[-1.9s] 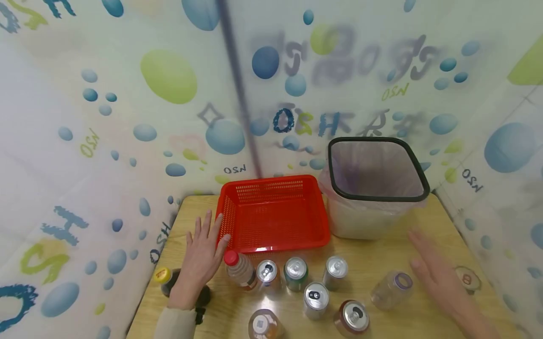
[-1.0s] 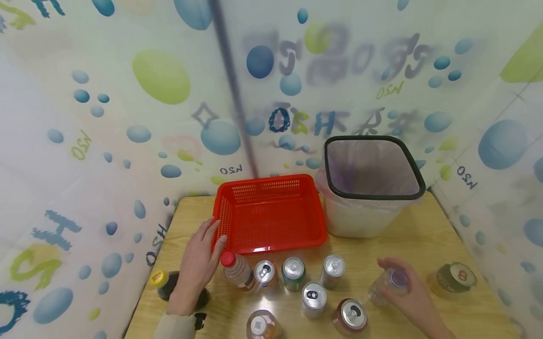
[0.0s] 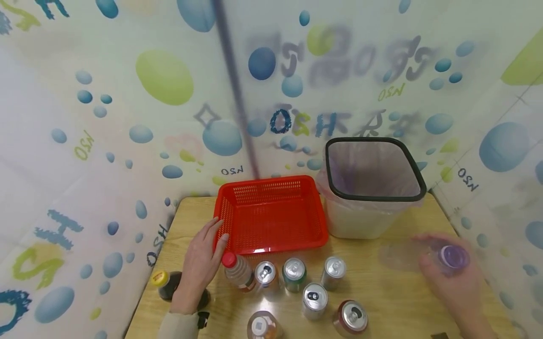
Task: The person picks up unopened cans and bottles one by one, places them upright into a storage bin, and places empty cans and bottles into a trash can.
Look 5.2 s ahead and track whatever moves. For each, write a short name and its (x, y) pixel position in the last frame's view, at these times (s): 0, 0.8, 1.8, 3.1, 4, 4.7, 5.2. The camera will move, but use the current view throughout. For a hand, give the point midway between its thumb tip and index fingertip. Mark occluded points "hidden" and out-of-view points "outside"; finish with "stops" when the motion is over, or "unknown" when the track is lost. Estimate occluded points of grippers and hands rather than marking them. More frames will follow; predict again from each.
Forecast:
clear plastic bottle with purple cap: (424, 256) (393, 171) hidden hidden hidden hidden hidden
left hand: (220, 228) (217, 229) (220, 224) (322, 177) (336, 175) unknown
right hand: (417, 244) (392, 156) (364, 168) (431, 189) (397, 239) (350, 294) (333, 306)

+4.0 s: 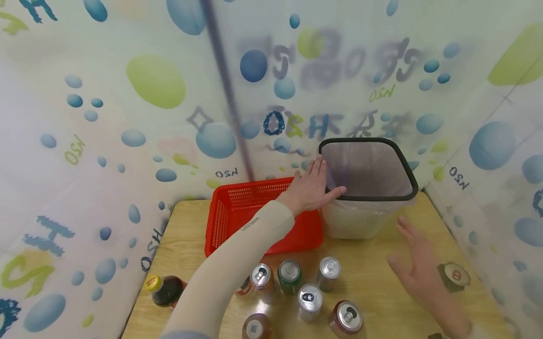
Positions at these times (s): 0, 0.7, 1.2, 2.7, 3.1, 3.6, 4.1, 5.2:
red soda can: (345, 318) (345, 318) (345, 318) (363, 287) (386, 254) (401, 215) (395, 178) (369, 173)
right hand: (389, 239) (344, 295) (328, 307) (350, 286) (374, 251) (391, 208) (389, 170) (362, 163)

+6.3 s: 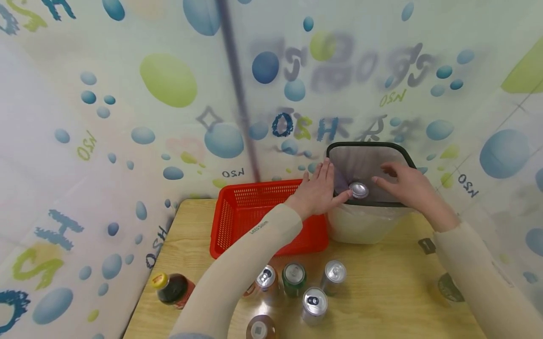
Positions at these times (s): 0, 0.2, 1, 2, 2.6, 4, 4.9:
right hand: (373, 173) (376, 173) (394, 187) (398, 202) (387, 208) (350, 246) (337, 260)

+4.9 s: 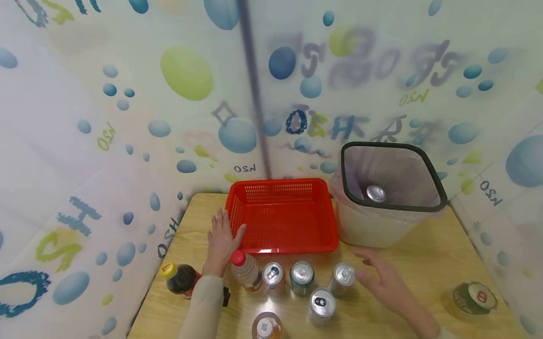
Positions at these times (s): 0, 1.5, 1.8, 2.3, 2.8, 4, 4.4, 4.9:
small orange can: (342, 279) (345, 265) (336, 248) (310, 219) (297, 204) (304, 199) stops
right hand: (349, 261) (332, 263) (324, 246) (300, 217) (287, 198) (297, 190) stops

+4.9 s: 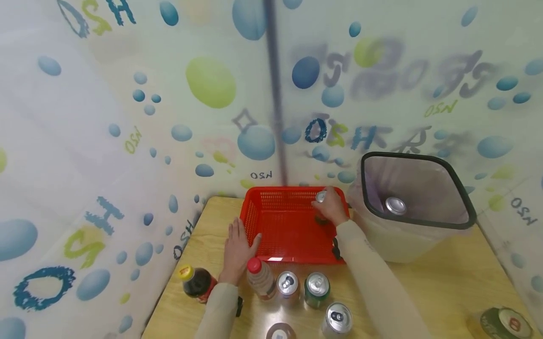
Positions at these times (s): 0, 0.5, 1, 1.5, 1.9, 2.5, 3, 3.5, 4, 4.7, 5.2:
tall silver can with black tab: (337, 321) (337, 321) (337, 321) (337, 321) (337, 321) (337, 321) (337, 321) (338, 322) (338, 322) (345, 317) (352, 304)
right hand: (313, 197) (305, 195) (306, 198) (333, 224) (352, 248) (351, 288) (338, 307) (326, 318) (322, 318) (329, 314) (337, 302)

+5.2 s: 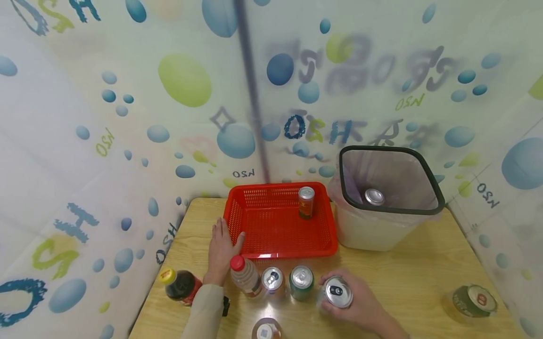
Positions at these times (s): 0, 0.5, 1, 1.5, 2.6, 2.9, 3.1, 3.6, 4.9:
tall silver can with black tab: (333, 295) (335, 275) (330, 249) (314, 230) (304, 221) (305, 221) (306, 220) stops
right hand: (319, 294) (322, 273) (318, 244) (304, 225) (296, 211) (296, 212) (297, 212) (298, 210) (303, 209)

